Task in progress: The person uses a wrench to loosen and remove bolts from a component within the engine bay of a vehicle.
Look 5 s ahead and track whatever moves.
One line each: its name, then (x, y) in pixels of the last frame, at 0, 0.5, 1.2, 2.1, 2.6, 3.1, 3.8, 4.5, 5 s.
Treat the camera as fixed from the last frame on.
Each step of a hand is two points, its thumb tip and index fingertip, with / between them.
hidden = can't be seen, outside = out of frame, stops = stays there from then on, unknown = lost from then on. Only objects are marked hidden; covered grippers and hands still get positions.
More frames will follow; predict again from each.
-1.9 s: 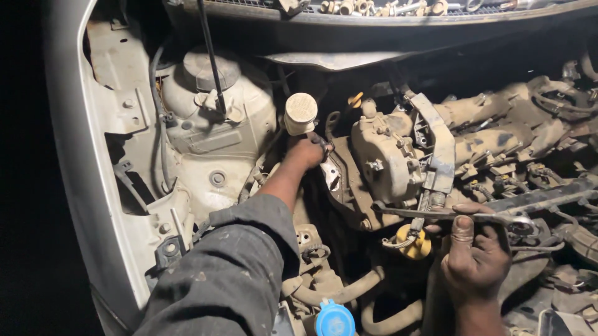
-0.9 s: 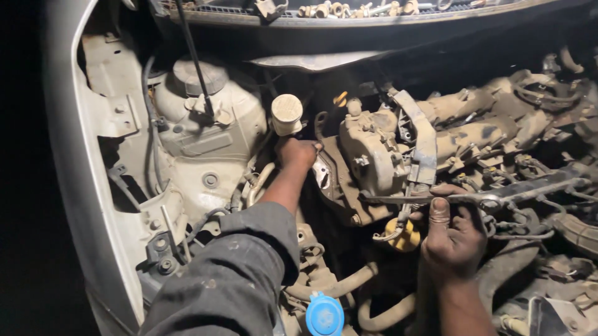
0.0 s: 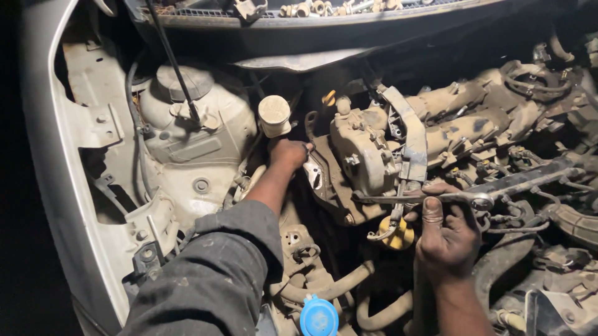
long metal ring wrench: (423, 199) (420, 198) (424, 199) (424, 195) (315, 150) (298, 110) (301, 106) (288, 137) (295, 126)
right hand: (429, 198)/(427, 188) (427, 196)/(422, 187) (430, 199)/(427, 188) (429, 194)/(430, 186) (316, 147)/(322, 144) (295, 112)/(302, 107) (298, 107)/(303, 106) (289, 131)/(293, 130) (298, 122)/(303, 125)

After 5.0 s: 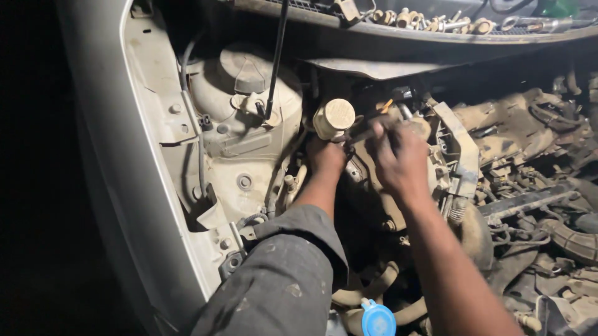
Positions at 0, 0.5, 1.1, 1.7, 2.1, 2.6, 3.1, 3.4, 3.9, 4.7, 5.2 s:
long metal ring wrench: (372, 131) (382, 159) (381, 161) (384, 157) (383, 148) (382, 137) (388, 119) (392, 157) (386, 167) (374, 109) (377, 118)
left hand: (341, 140)/(333, 141) (344, 150)/(342, 147) (347, 146)/(341, 149) (341, 153)/(339, 150) (339, 152)/(338, 151) (337, 154)/(336, 153) (340, 152)/(339, 151) (340, 151)/(339, 150) (343, 152)/(346, 145) (330, 141)/(333, 140) (340, 145)/(334, 143)
right hand: (380, 128)/(378, 131) (386, 162)/(388, 159) (386, 158)/(383, 154) (387, 154)/(389, 152) (389, 146)/(390, 142) (389, 134)/(388, 129) (392, 114)/(398, 114) (396, 151)/(398, 146) (390, 163)/(390, 158) (376, 102)/(376, 103) (384, 107)/(384, 106)

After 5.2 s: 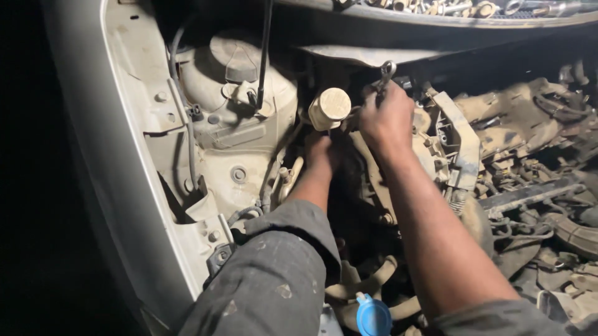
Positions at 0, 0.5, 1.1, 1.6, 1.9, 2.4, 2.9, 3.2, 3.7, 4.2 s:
long metal ring wrench: (368, 101) (501, 210) (496, 198) (495, 205) (360, 221) (344, 234) (351, 230) (349, 230) stops
right hand: (374, 89)/(375, 89) (532, 221)/(518, 203) (515, 192)/(494, 191) (514, 194)/(490, 194) (351, 224)/(347, 225) (340, 198)/(326, 190) (348, 193)/(334, 181) (346, 193)/(331, 182) (343, 193)/(326, 182) (341, 194)/(326, 183)

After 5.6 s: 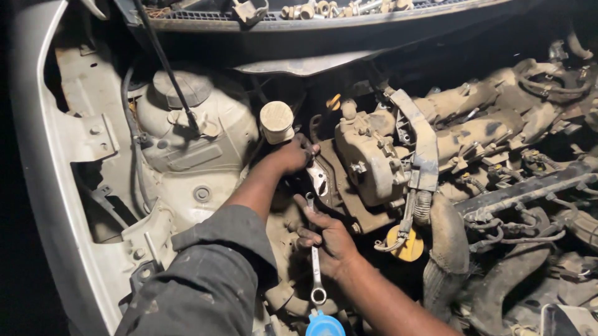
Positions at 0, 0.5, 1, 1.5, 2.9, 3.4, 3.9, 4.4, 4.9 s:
left hand: (317, 146)/(307, 148) (319, 145)/(317, 140) (318, 150)/(309, 148) (318, 150)/(313, 140) (319, 148)/(310, 148) (318, 152)/(307, 151) (317, 151)/(308, 145) (317, 154)/(311, 148) (311, 145)/(302, 137)
right hand: (310, 209)/(295, 197) (311, 205)/(297, 195) (307, 209)/(293, 198) (310, 213)/(293, 213) (316, 208)/(300, 196) stops

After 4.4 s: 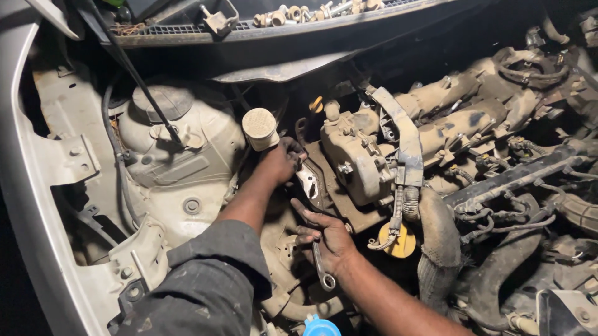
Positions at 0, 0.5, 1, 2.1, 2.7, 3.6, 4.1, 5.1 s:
long metal ring wrench: (316, 247) (313, 251) (313, 251) (314, 249) (327, 259) (303, 157) (291, 153) (293, 124)
left hand: (304, 157)/(298, 152) (298, 149)/(289, 141) (303, 153)/(299, 166) (305, 152)/(296, 160) (309, 157)/(310, 158) (312, 155)/(311, 156) unknown
right hand: (307, 213)/(294, 202) (303, 214)/(291, 202) (303, 215)/(290, 204) (305, 214)/(293, 204) (310, 225)/(297, 232) (306, 159)/(306, 148) (298, 152)/(302, 138) (292, 133)/(298, 128)

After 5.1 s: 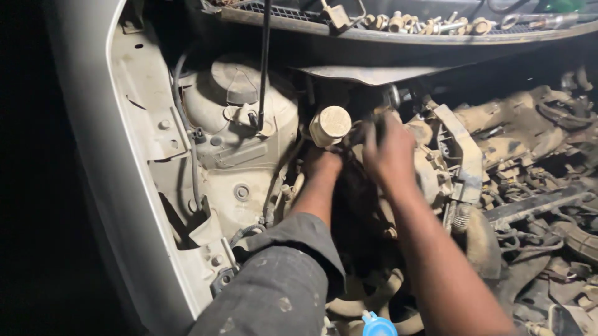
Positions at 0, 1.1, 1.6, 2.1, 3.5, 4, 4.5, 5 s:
long metal ring wrench: (371, 123) (359, 146) (382, 152) (497, 227) (346, 243) stops
right hand: (368, 131)/(373, 128) (367, 142)/(372, 142) (386, 154)/(383, 154) (524, 234)/(503, 223) (342, 209)/(349, 223) (342, 213)/(344, 222) (343, 210)/(351, 225) (344, 212)/(349, 218)

